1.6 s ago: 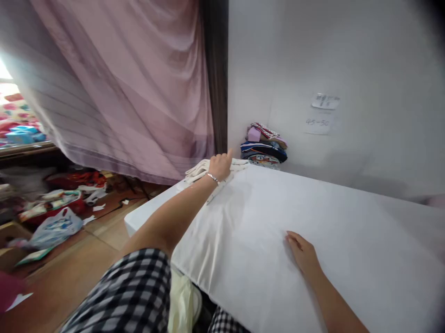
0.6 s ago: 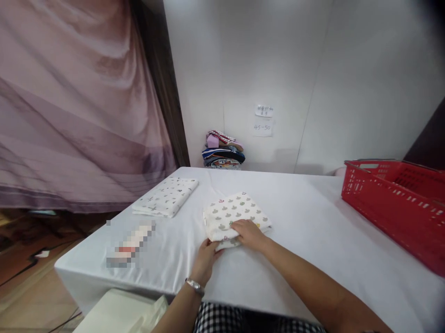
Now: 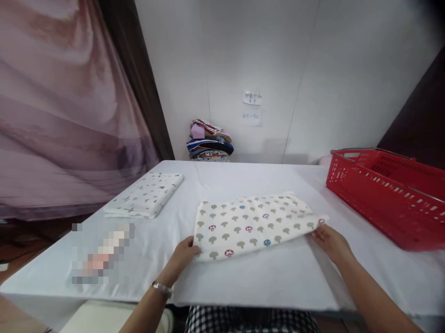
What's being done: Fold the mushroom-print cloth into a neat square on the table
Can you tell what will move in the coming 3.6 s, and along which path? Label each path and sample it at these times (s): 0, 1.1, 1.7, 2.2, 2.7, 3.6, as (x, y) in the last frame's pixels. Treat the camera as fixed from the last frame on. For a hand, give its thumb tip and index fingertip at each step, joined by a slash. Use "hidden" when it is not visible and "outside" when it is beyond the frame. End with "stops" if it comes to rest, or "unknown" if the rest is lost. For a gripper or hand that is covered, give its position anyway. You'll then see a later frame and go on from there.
cream mushroom-print cloth: (254, 225) (250, 226) (249, 228) (238, 116) (246, 203) (253, 202)
left hand: (198, 248)/(201, 242) (207, 248)/(208, 243) (210, 212)/(208, 211) unknown
right hand: (318, 223)/(317, 222) (290, 224)/(279, 217) (317, 232)/(306, 226) (353, 106)/(346, 99) (333, 202)/(325, 199) unknown

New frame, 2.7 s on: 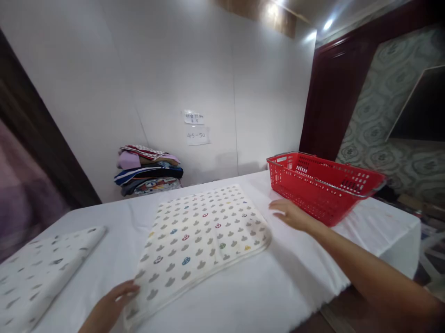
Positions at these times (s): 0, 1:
cream mushroom-print cloth: (200, 239) (208, 234)
left hand: (135, 288)/(136, 290) (150, 301)/(149, 294)

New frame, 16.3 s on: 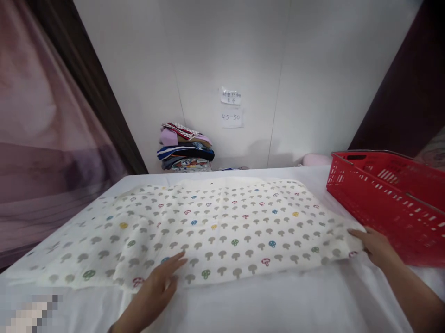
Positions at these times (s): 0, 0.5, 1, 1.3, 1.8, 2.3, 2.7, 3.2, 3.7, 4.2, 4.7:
cream mushroom-print cloth: (212, 231) (194, 230) (182, 235) (179, 236) (182, 232) (177, 228) (180, 227) (181, 230) stops
left hand: (176, 279)/(188, 259) (193, 224)/(211, 219) (200, 226)/(200, 219) (222, 237)/(223, 225) (214, 229)/(213, 225) (194, 218)/(196, 216) (213, 227)/(217, 217) (213, 226)/(217, 219) (214, 230)/(218, 220) (215, 227)/(217, 224) (212, 224)/(215, 223)
right hand: (338, 223)/(343, 221) outside (222, 249)/(220, 248) (214, 218)/(217, 209) (227, 216)/(224, 215) (235, 208)/(235, 200) (217, 221)/(218, 219) (215, 219)/(217, 218) (216, 222)/(216, 217) (217, 222)/(214, 214) (217, 216)/(218, 223)

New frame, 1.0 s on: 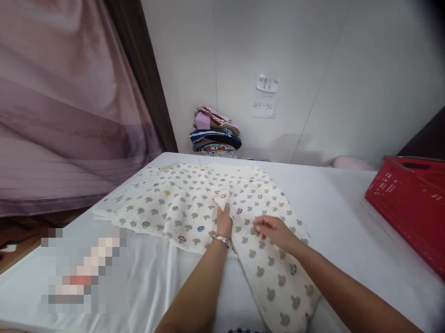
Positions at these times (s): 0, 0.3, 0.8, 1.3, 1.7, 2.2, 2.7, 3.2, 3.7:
left hand: (230, 205)/(229, 199) (251, 218)/(251, 208) (243, 210)/(241, 206) (229, 196)/(229, 195) (247, 206)/(251, 199) (248, 206)/(251, 201) (249, 209)/(253, 201) (248, 207)/(249, 205) (247, 204)/(248, 204)
right hand: (256, 227)/(252, 226) (244, 200)/(246, 193) (257, 201)/(253, 199) (275, 192)/(272, 186) (250, 203)/(250, 201) (250, 200)/(251, 199) (251, 202)/(250, 199) (251, 203)/(247, 196) (252, 197)/(252, 204)

